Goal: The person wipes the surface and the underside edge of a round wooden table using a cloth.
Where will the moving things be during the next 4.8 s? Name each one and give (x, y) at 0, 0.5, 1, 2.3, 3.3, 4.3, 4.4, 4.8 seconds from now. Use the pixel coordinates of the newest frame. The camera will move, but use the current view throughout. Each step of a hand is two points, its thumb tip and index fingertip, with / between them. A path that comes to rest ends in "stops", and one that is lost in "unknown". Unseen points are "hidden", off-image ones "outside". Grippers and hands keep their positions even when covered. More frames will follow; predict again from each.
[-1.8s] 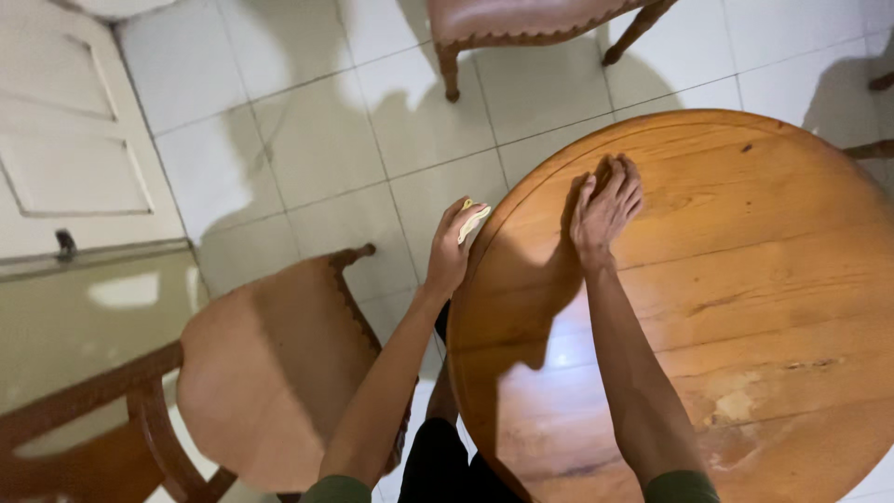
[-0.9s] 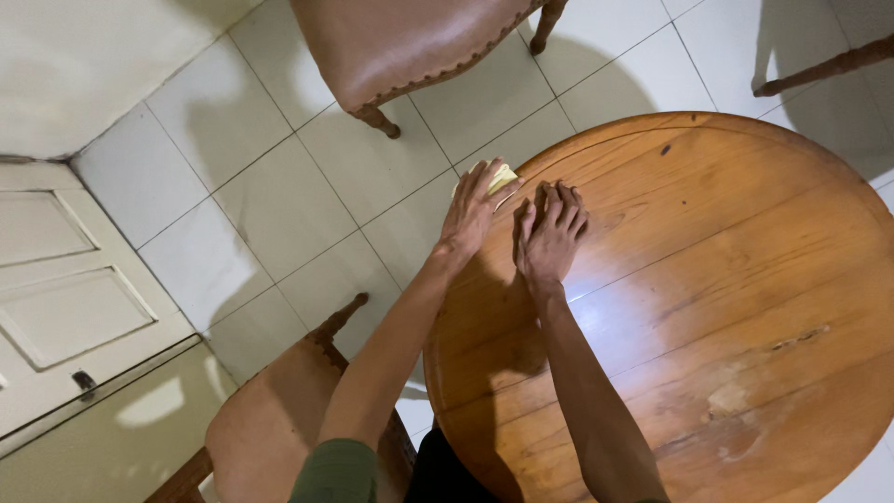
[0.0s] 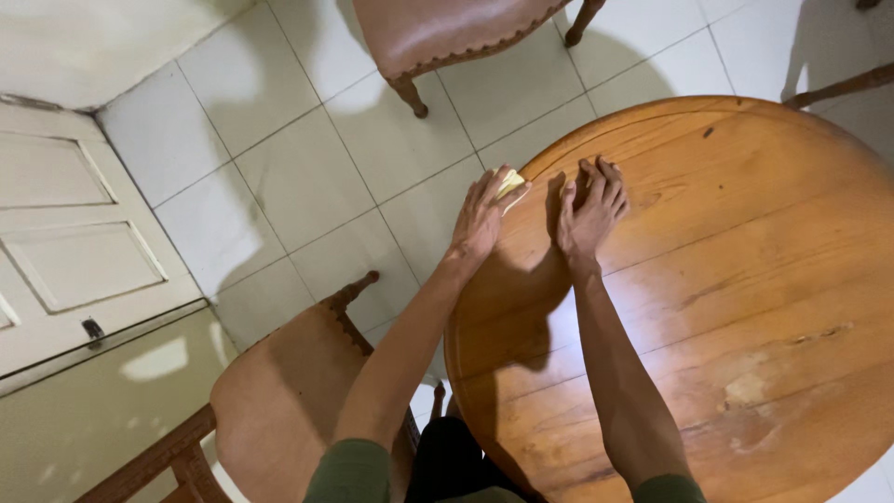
folded yellow cloth: (511, 186) (511, 193) (498, 219) (546, 118) (596, 115) (555, 144) stops
left hand: (490, 210)/(529, 182) (499, 212)/(526, 186) (497, 241)/(515, 216) (548, 122)/(552, 102) (611, 120)/(615, 104) (570, 156)/(574, 136) stops
right hand: (570, 183)/(588, 165) (565, 198)/(586, 168) (521, 223)/(533, 199) (551, 182)/(571, 161) (555, 185)/(572, 164) (580, 157)/(602, 136) (583, 153)/(607, 133) (609, 131)/(635, 115)

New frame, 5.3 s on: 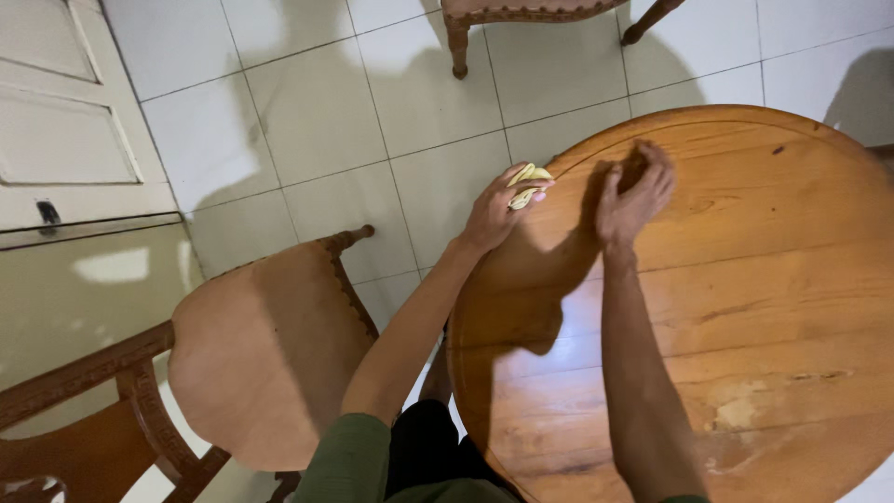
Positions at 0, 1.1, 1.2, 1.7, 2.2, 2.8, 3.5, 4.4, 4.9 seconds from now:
folded yellow cloth: (527, 184) (504, 223) (503, 225) (484, 244) (467, 299) (467, 416) (548, 429) (534, 143) (495, 221)
left hand: (541, 197)/(543, 182) (516, 231)/(522, 218) (515, 234)/(521, 222) (496, 247)/(501, 236) (479, 308)/(483, 292) (450, 403)/(462, 391) (512, 426)/(519, 406) (452, 236)/(442, 209) (446, 240)/(440, 212)
right hand: (611, 162)/(642, 149) (551, 212)/(571, 176) (549, 223)/(567, 188) (513, 269)/(527, 235) (499, 295)/(513, 262) (476, 434)/(471, 401) (538, 434)/(532, 404) (526, 162)/(520, 120) (494, 239)/(469, 203)

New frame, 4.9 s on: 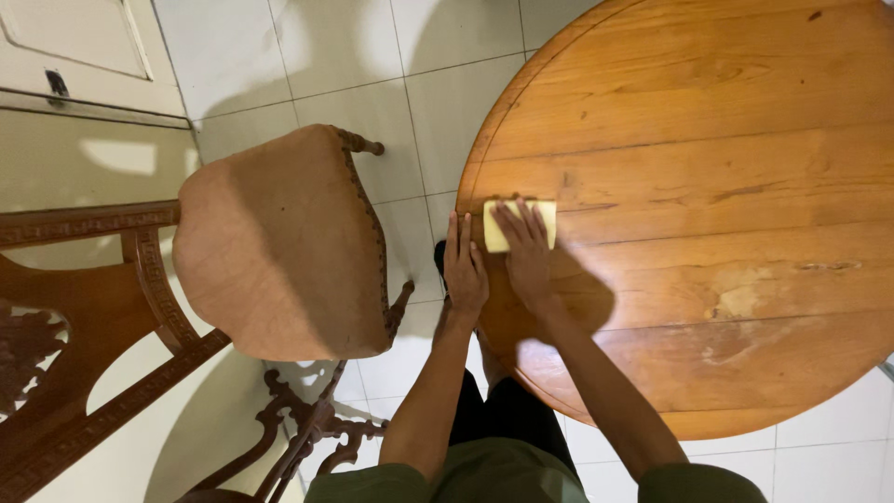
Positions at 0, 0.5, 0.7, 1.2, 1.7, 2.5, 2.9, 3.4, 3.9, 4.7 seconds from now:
folded yellow cloth: (520, 225) (545, 205) (581, 116) (522, 151) (570, 102) (532, 190) (524, 251) (521, 376) (582, 415) (642, 371)
left hand: (470, 242)/(466, 214) (466, 245)/(461, 217) (464, 251)/(460, 222) (473, 249)/(470, 216) (478, 246)/(473, 216) (470, 255)/(465, 224) (472, 259)/(466, 228) (471, 278)/(462, 246) (536, 384)/(536, 345) (564, 375)/(550, 316)
right hand: (517, 243)/(496, 207) (561, 217)/(557, 183) (596, 136)/(587, 96) (517, 160)/(499, 131) (570, 129)/(581, 89) (531, 217)/(505, 175) (521, 275)/(498, 239) (514, 393)/(494, 365) (590, 429)/(580, 402) (631, 374)/(651, 355)

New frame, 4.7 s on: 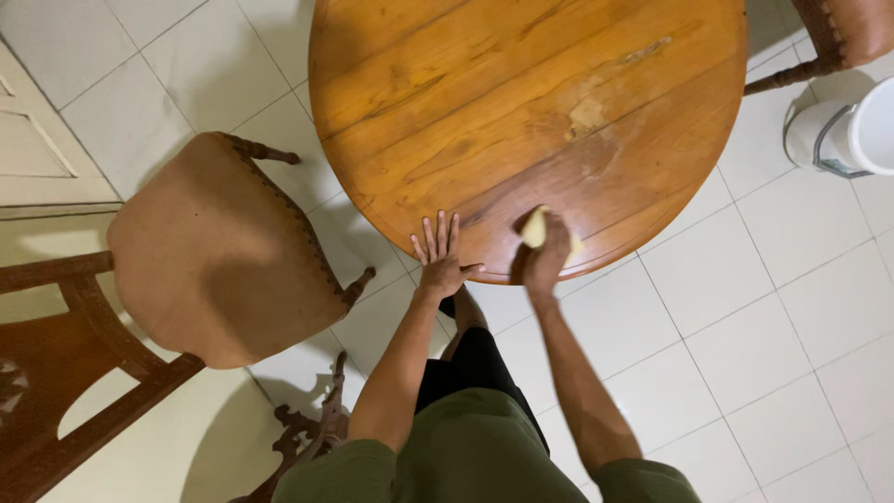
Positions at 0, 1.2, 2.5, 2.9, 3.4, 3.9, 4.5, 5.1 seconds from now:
folded yellow cloth: (545, 232) (482, 250) (560, 227) (603, 237) (570, 339) (628, 417) outside outside
left hand: (487, 271)/(453, 217) (478, 272)/(442, 218) (481, 286)/(444, 220) (478, 282)/(447, 236) (543, 302)/(517, 283) (602, 388)/(573, 341) outside/(600, 437) outside
right hand: (538, 240)/(545, 211) (471, 247)/(490, 230) (548, 217)/(573, 205) (603, 218)/(604, 215) (581, 330)/(582, 306) (670, 411)/(609, 378) outside outside

